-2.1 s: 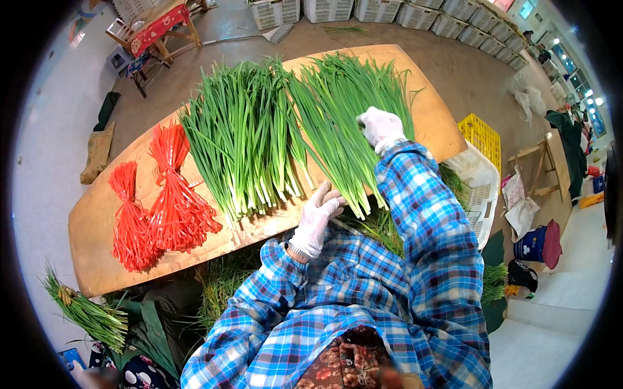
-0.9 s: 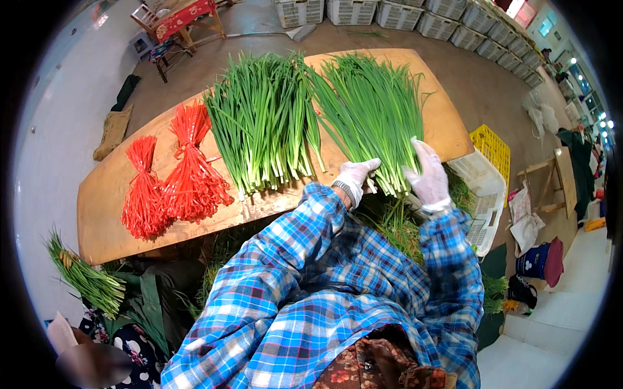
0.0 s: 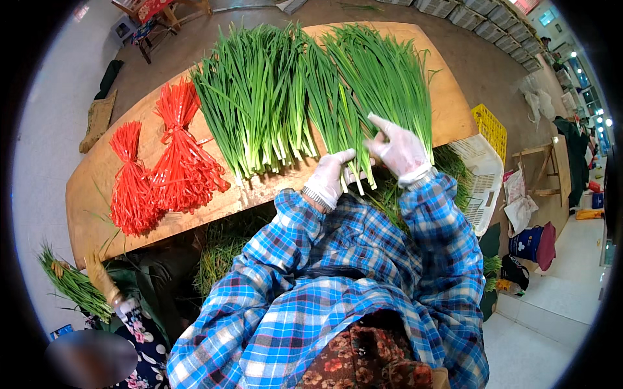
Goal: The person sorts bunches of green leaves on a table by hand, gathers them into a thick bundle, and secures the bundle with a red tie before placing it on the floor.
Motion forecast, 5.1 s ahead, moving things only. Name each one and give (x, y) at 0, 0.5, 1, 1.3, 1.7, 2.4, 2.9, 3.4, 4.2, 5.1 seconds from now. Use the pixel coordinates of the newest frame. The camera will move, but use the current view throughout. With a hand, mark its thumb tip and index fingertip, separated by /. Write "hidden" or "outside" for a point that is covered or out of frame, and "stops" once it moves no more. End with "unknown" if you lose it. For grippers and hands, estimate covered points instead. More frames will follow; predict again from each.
small bunch of green chives: (334, 117) (316, 112) (328, 109) (326, 105) (318, 100) (296, 97) (301, 107) (287, 107) (306, 109) (310, 115)
left hand: (351, 149)/(361, 151) (333, 131)/(349, 134) (351, 132)/(358, 135) (354, 127)/(361, 129) (351, 121)/(357, 123) (320, 121)/(331, 120) (313, 137)/(326, 137) (307, 147)/(322, 145) (341, 137)/(344, 144) (346, 145)/(352, 147)
right hand: (368, 145)/(375, 118) (381, 149)/(377, 135) (380, 147)/(370, 143) (370, 136)/(370, 136) (369, 152)/(373, 146) (402, 215)/(406, 211) (359, 170)/(356, 179) (370, 200)/(369, 198) (369, 157)/(360, 169) (362, 151)/(364, 156)

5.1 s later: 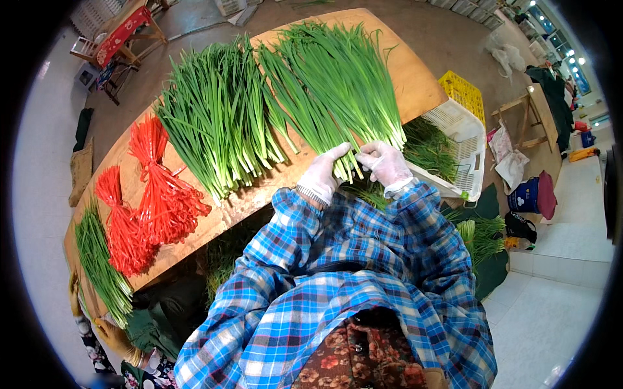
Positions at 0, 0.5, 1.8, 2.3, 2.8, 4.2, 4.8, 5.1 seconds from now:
small bunch of green chives: (310, 115) (315, 112) (309, 110) (307, 110) (302, 107) stops
left hand: (346, 145)/(351, 147) (349, 135)/(355, 140) (345, 135)/(352, 137) (340, 134)/(346, 138) (333, 132)/(344, 134) (339, 139)/(347, 132) (339, 141)/(344, 132) (336, 138)/(341, 134)
right hand: (362, 151)/(364, 156) (358, 149)/(360, 157) (383, 200)/(384, 204) (354, 158)/(356, 158) (385, 154)/(388, 156) (361, 154)/(357, 155) (352, 153)/(352, 149) (362, 143)/(360, 139)

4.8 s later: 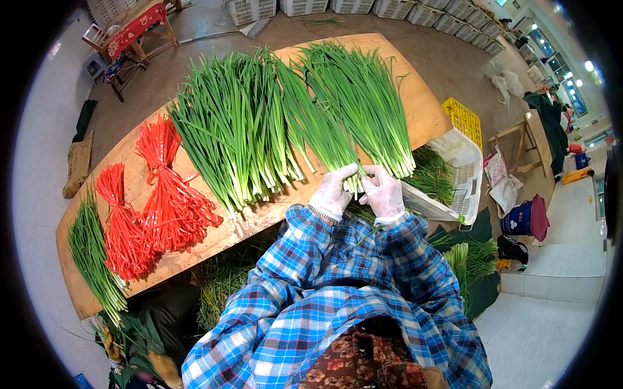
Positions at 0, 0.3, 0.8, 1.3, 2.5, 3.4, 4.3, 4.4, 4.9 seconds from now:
small bunch of green chives: (319, 128) (320, 132) (315, 127) (310, 127) (314, 130) (308, 127) (317, 120) (327, 113) (317, 115)
wide bunch of green chives: (365, 102) (365, 102) (365, 102) (365, 102) (365, 102) (365, 101) (367, 89) (375, 90) (370, 99)
left hand: (352, 166)/(357, 158) (349, 163)/(354, 160) (351, 167)/(355, 163) (344, 167)/(345, 159) (342, 177)/(349, 174) (338, 160)/(347, 154) (351, 158)/(358, 151) (355, 158)/(362, 153) (350, 149)/(355, 145)
right hand: (364, 177)/(364, 174) (374, 169)/(372, 165) (355, 166)/(357, 165) (425, 177)/(422, 180) (336, 101)/(338, 101) (376, 164)/(385, 162) (383, 150)/(396, 145) (385, 148)/(397, 144) (387, 140)/(387, 146)

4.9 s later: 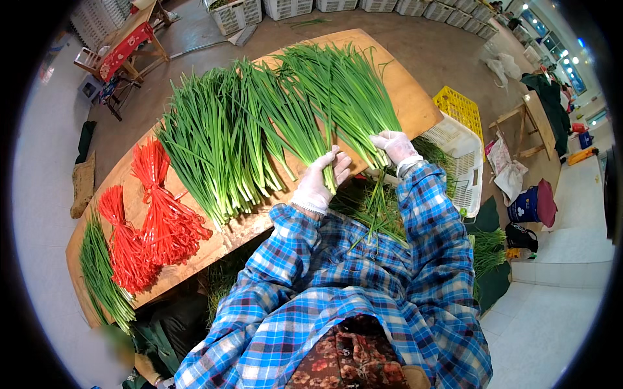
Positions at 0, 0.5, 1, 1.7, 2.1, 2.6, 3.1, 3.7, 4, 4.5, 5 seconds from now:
small bunch of green chives: (294, 122) (304, 121) (309, 116) (306, 119) (304, 120) (306, 121) (307, 120) (304, 120) (302, 120) stops
left hand: (330, 153)/(337, 147) (338, 143)/(346, 146) (343, 143)/(356, 144) (339, 147)/(351, 145) (336, 148)/(348, 150) (343, 149)/(352, 149) (346, 152)/(353, 151) (336, 151)/(347, 146) (331, 153)/(347, 143) (325, 145)/(335, 142) (327, 150)/(335, 147)
right hand: (369, 139)/(371, 144) (355, 144)/(358, 155) (347, 150)/(355, 164) (359, 157)/(361, 161) (350, 162)/(355, 160) (358, 164)/(357, 172) (354, 164)/(355, 170) (385, 168)/(382, 171) (386, 246)/(387, 248) (370, 169)/(374, 170) (364, 168)/(367, 171)

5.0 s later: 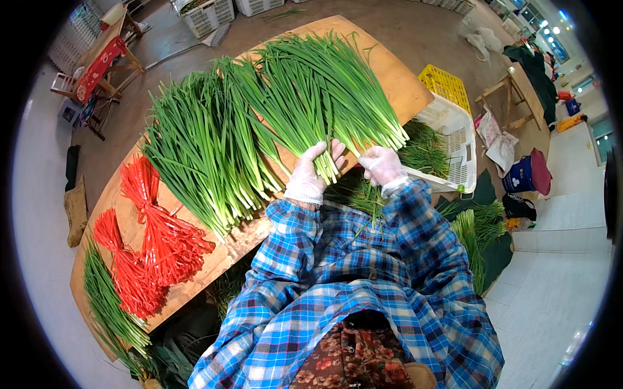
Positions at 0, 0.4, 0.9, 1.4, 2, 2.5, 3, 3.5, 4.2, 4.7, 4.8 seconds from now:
small bunch of green chives: (290, 112) (298, 114) (296, 115) (294, 116) (285, 119) (298, 120) (301, 121) (291, 116) (289, 121) stops
left hand: (324, 142)/(332, 139) (336, 143)/(340, 144) (337, 145)/(339, 148) (335, 142)/(336, 147) (328, 141)/(329, 145) (342, 146)/(345, 144) (336, 150)/(342, 148) (324, 147)/(331, 143) (308, 163)/(323, 157) (374, 166)/(360, 156) (369, 145)/(350, 138)
right hand: (363, 157)/(366, 159) (350, 163)/(353, 165) (350, 148)/(351, 152) (352, 145)/(351, 149) (386, 140)/(384, 142) (351, 155)/(354, 158) (351, 159)/(352, 158) (389, 214)/(391, 215) (410, 143)/(413, 138) (391, 127)/(404, 116) (388, 124)/(393, 117)

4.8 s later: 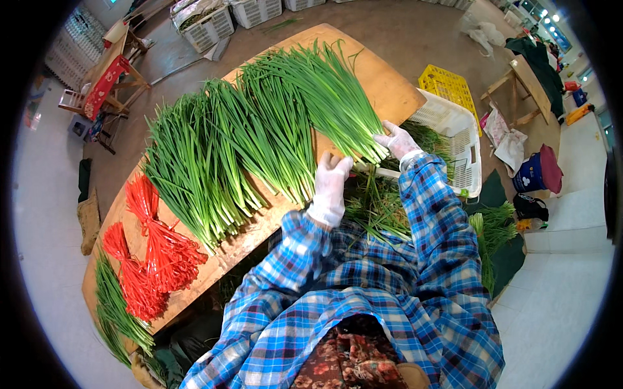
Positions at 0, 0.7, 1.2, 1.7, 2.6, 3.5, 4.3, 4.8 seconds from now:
left hand: (349, 157)/(334, 151) (347, 138)/(353, 135) (350, 137)/(353, 135) (348, 142)/(348, 144) (343, 136)/(344, 137) (353, 131)/(345, 129) (350, 130)/(344, 127) (336, 130)/(335, 127)
right hand: (375, 133)/(382, 124) (392, 121)/(387, 127) (376, 134)/(375, 119) (383, 137)/(372, 128) (408, 140)/(406, 136) (361, 156)/(361, 156) (414, 240)/(413, 240) (417, 225)/(416, 215)

